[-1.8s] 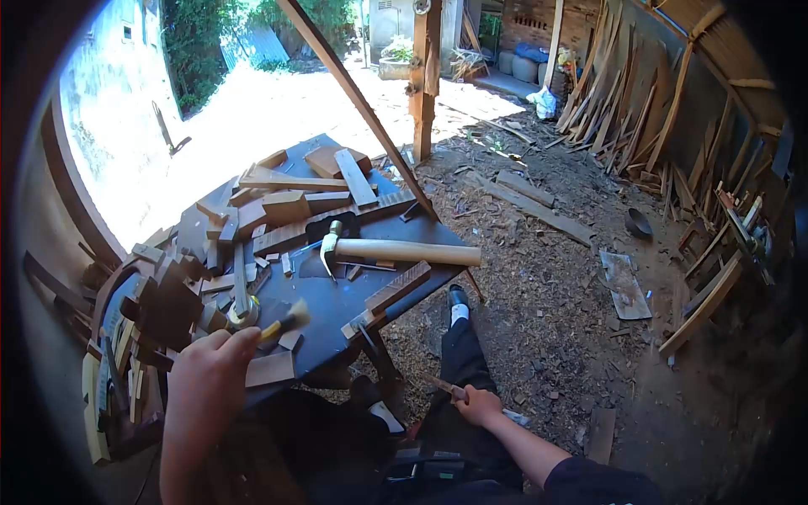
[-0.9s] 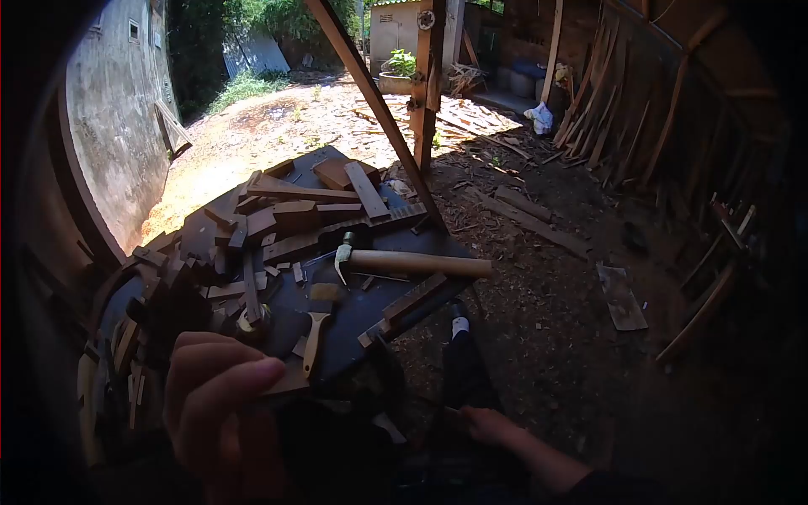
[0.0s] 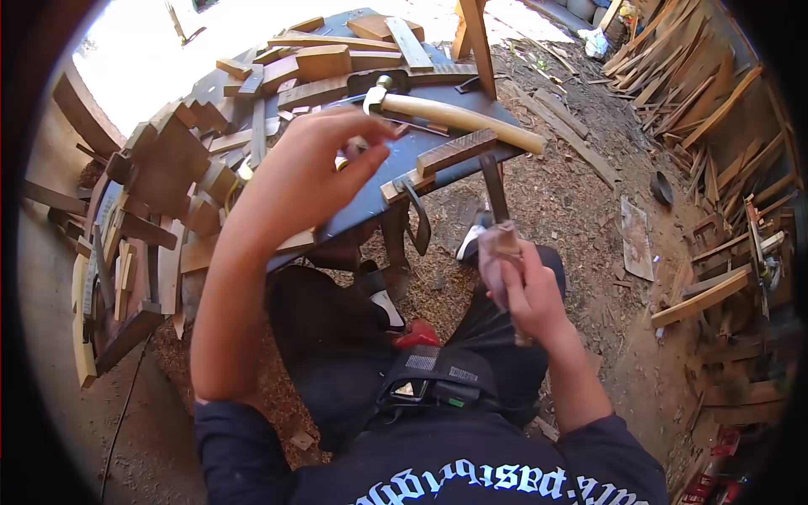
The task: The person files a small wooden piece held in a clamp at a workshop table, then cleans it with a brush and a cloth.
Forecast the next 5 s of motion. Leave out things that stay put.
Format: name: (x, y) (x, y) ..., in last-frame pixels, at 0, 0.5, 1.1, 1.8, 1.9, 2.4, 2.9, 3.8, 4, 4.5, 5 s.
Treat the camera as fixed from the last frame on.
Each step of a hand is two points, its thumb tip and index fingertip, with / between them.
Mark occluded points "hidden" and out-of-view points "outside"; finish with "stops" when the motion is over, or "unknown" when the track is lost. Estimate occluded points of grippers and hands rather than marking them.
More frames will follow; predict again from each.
thin dark saw blade: (500, 215) (432, 210) (435, 209) (439, 211) (424, 192) (432, 205) (440, 209) (424, 181) (441, 205) (417, 180) (427, 190)
pale pink cloth: (499, 259) (444, 242) (445, 242) (451, 240) (437, 222) (444, 241) (448, 243) (434, 222) (444, 255) (432, 216) (443, 223)
left hand: (386, 152)/(389, 140) (384, 193)/(382, 182) (381, 195)/(380, 184) (379, 192)/(380, 184) (380, 193)/(380, 183) (382, 195)/(379, 184) (381, 195)/(378, 184) (383, 196)/(372, 183) (381, 195)/(368, 179) (382, 197)/(365, 175) (382, 197)/(359, 175)
right hand: (507, 265)/(503, 244) (455, 264)/(458, 237) (450, 255)/(462, 244) (450, 253)/(467, 244) (434, 233)/(452, 223) (442, 249)/(460, 238) (447, 253)/(464, 238) (443, 240)/(446, 224) (445, 258)/(449, 237) (440, 234)/(445, 217) (441, 235)/(454, 225)

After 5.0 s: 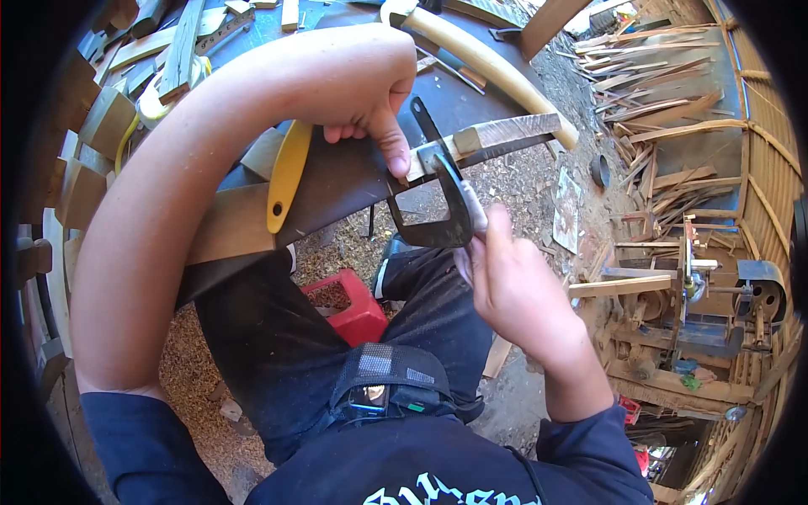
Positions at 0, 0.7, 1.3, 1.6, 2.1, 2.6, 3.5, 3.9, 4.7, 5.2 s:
thin dark saw blade: (454, 170) (438, 143) (470, 192) (469, 176) (456, 144) (464, 160) (460, 169) (453, 167) (447, 166) (451, 189)
pale pink cloth: (471, 225) (442, 202) (474, 259) (469, 264) (457, 256) (471, 256) (471, 267) (469, 260) (464, 244) (464, 258)
left hand: (395, 174)/(358, 126) (391, 170)/(359, 118) (409, 183)/(351, 135) (413, 182)/(350, 138) (400, 186)/(343, 137) (416, 185)/(357, 139) (417, 185)/(365, 134) (420, 183)/(365, 133) (414, 175)/(364, 126) (378, 161)/(364, 112)
right hand: (468, 244)/(486, 230) (461, 229)/(468, 204) (468, 264)/(481, 236) (464, 263)/(479, 240) (456, 247)/(469, 223) (467, 254)/(478, 220) (493, 298)/(493, 240) (490, 280)/(487, 216) (488, 284)/(483, 211) (476, 290)/(480, 222)

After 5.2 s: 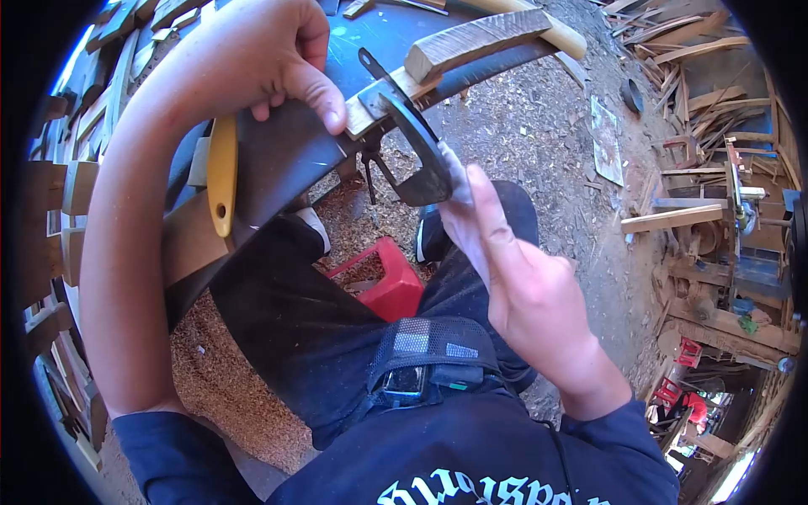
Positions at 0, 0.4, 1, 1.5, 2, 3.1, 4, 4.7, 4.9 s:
thin dark saw blade: (427, 130) (405, 107) (446, 143) (443, 123) (430, 115) (390, 79) (391, 76) (394, 70) (407, 88)
pale pink cloth: (462, 212) (453, 190) (474, 219) (483, 201) (469, 210) (445, 198) (449, 210) (458, 193) (473, 218)
left hand: (326, 123)/(291, 77) (327, 122)/(293, 80) (353, 130)/(294, 92) (344, 133)/(281, 99) (350, 141)/(284, 105) (350, 135)/(281, 104) (356, 131)/(283, 104) (360, 116)/(290, 99) (353, 134)/(276, 112)
right hand: (489, 249)/(469, 162) (479, 228)/(454, 149) (513, 263)/(497, 190) (520, 234)/(492, 150) (506, 238)/(481, 156) (459, 203)/(453, 118) (474, 214)/(455, 154) (488, 191)/(456, 123) (508, 239)/(483, 146)

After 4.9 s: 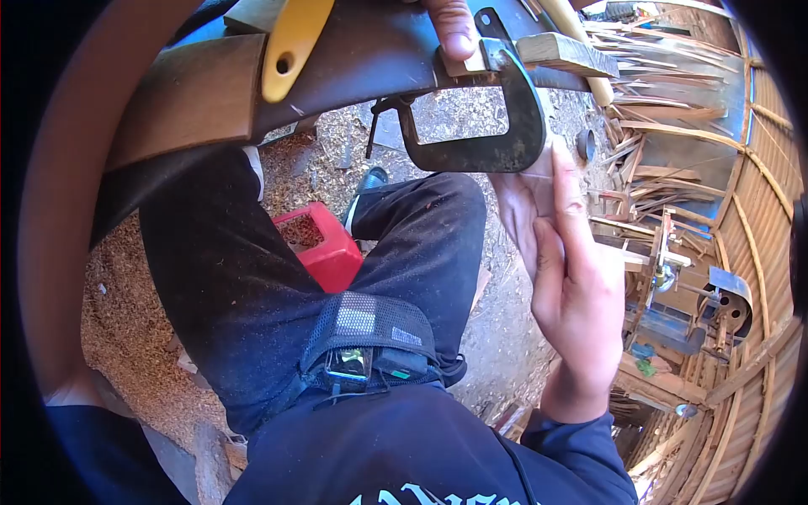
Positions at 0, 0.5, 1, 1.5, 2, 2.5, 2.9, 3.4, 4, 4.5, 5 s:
thin dark saw blade: (515, 61) (508, 45) (502, 37) (510, 50) (506, 36) (504, 41) (503, 36) (500, 46) (492, 102) (522, 115) (548, 96)
pale pink cloth: (520, 199) (517, 184) (495, 169) (500, 198) (487, 123) (484, 166) (494, 192) (497, 199) (501, 205) (521, 208) (573, 204)
left hand: (452, 70)/(384, 1) (454, 63)/outside (463, 71)/(399, 6) (466, 70)/(395, 1) (464, 61)/(397, 6) (457, 63)/(396, 6) (457, 65)/(389, 2) (447, 71)/(379, 10) (510, 66)/(470, 5) (479, 20)/(495, 30) (467, 14)/(480, 19)
right hand: (541, 229)/(564, 143) (537, 203)/(544, 127) (518, 187)/(528, 114) (517, 211)/(533, 150) (512, 159)/(503, 115) (503, 183)/(507, 134) (513, 195)/(529, 129) (518, 231)/(530, 163) (515, 280)/(527, 225) (548, 291)/(565, 255) (634, 300)/(643, 266)

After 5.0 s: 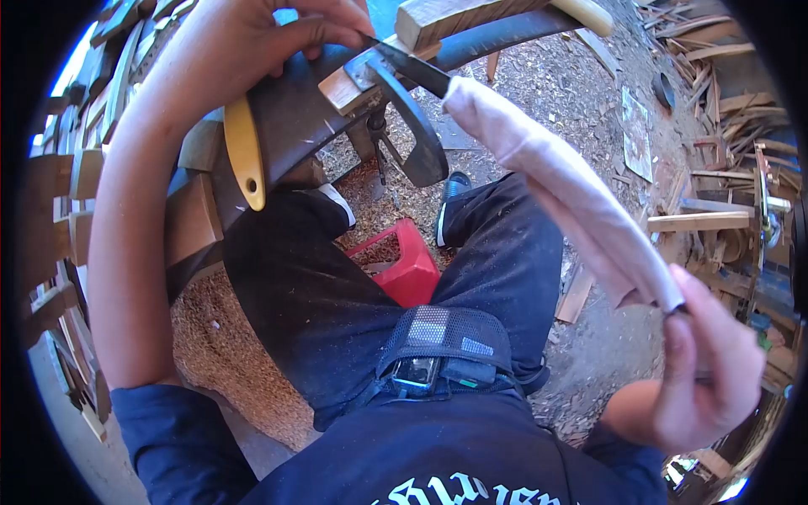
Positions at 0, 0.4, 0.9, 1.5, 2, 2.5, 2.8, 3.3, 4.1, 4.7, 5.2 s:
thin dark saw blade: (439, 83) (408, 15) outside outside outside (349, 9) (532, 24) outside (528, 33) (508, 4) (521, 22)
pale pink cloth: (568, 189) (680, 115) (614, 94) (512, 53) (434, 93) (522, 55) (498, 148) (516, 158) (538, 213) (577, 212) (585, 134)
left hand: (355, 39)/(368, 36) (356, 33)/(369, 9) outside outside (495, 54)/(505, 43) (549, 74)/(482, 105) (571, 142)/(562, 145) (627, 76)/(598, 106) (602, 150)/(572, 157) (607, 172)/(601, 148) (630, 177)/(610, 102)

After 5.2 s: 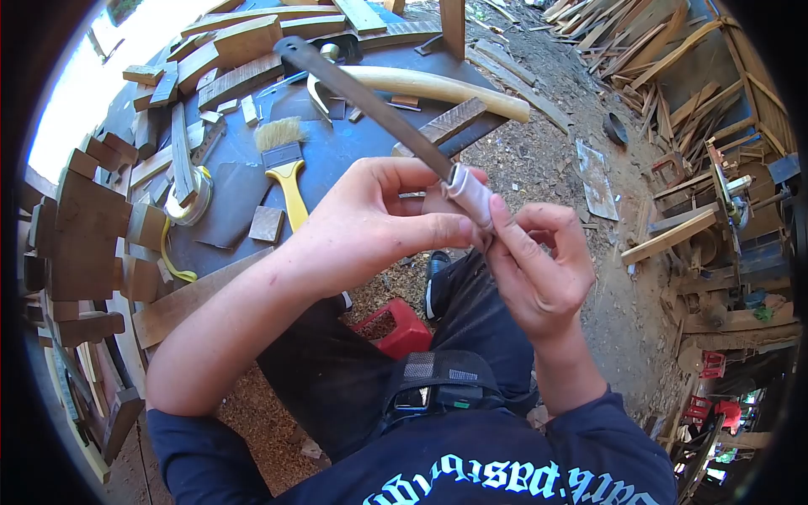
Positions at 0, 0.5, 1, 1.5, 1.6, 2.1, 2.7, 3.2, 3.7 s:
thin dark saw blade: (436, 162) (432, 163) (425, 175) (450, 183) (458, 204) (447, 232) (413, 180) (443, 206) (422, 191)
pale pink cloth: (470, 205) (470, 227) (459, 185) (479, 230) (483, 250) (473, 269) (449, 217) (475, 245) (464, 239)
left hand: (475, 216)/(481, 185) (461, 226)/(459, 207) (471, 221)/(468, 166) (390, 136)/(376, 128) (364, 126)/(349, 125) (356, 139)/(344, 139) (325, 97)/(322, 111) (317, 89)/(319, 103) (323, 95)/(323, 114)
right hand: (499, 233)/(495, 199) (474, 255)/(481, 204) (483, 234)/(484, 189) (489, 251)/(484, 208) (490, 272)/(484, 234) (485, 292)/(481, 261) (459, 249)/(460, 237) (477, 269)/(482, 254) (472, 266)/(462, 244)

